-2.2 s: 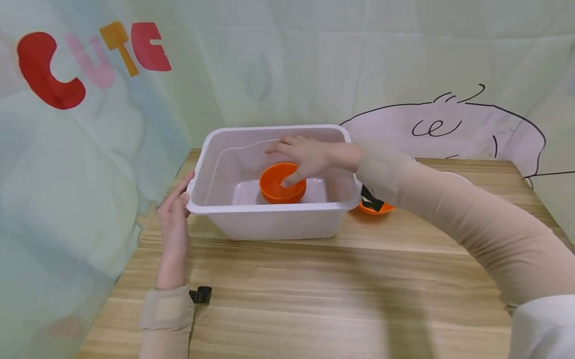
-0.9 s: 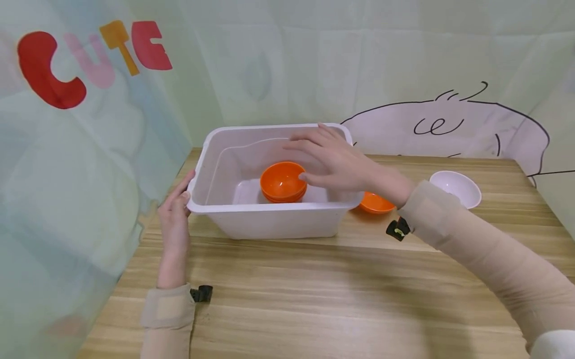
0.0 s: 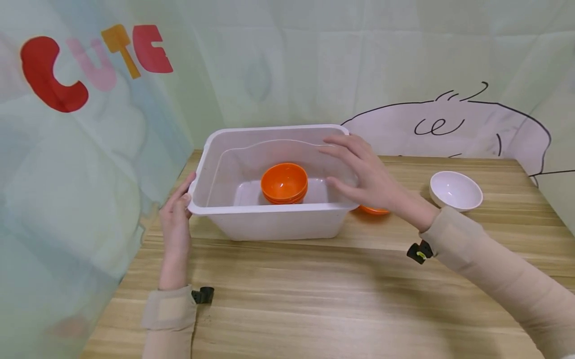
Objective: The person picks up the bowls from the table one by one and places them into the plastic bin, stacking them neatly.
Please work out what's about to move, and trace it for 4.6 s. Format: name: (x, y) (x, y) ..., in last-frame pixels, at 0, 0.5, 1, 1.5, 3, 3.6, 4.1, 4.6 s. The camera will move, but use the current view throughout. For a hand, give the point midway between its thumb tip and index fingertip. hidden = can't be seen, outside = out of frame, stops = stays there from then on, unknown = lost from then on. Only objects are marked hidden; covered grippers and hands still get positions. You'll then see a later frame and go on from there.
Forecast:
right hand: (312, 165) (333, 168) (352, 172) (362, 174) (391, 171) (400, 177) (406, 179) (414, 181)

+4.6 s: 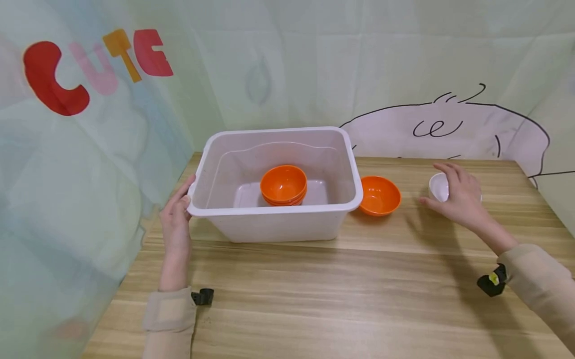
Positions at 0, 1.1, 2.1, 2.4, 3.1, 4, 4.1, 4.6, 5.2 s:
right hand: (414, 182) (429, 184) (430, 185) (430, 185) (430, 186) (432, 187) stops

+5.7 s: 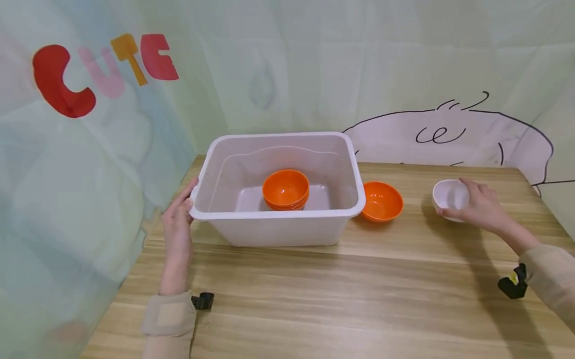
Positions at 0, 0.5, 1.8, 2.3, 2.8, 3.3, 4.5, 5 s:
white bowl: (456, 200) (457, 200) (459, 199) (460, 197) (459, 193) (455, 190) (429, 165) (398, 151)
right hand: (437, 194) (437, 194) (439, 193) (440, 191) (438, 188) (434, 184) (409, 160) (379, 147)

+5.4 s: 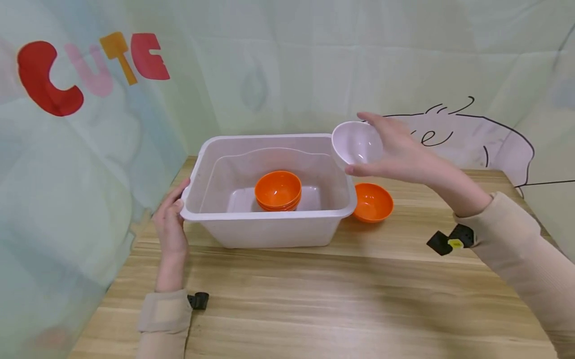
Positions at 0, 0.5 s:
white bowl: (358, 146) (334, 146)
right hand: (342, 141) (317, 141)

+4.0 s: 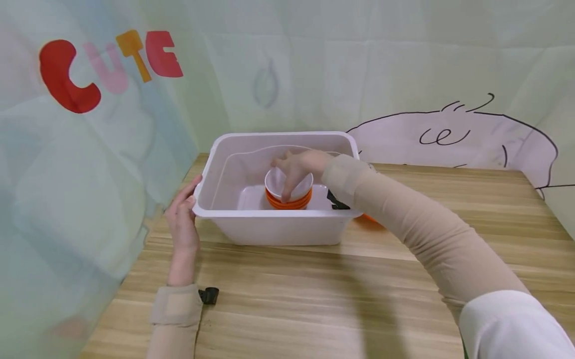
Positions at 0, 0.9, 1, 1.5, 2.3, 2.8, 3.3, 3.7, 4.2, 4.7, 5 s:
right hand: (266, 182) (270, 182) (269, 180) (268, 172) (266, 160) (277, 153) (290, 156) (303, 163) (321, 167) (344, 168) (353, 173)

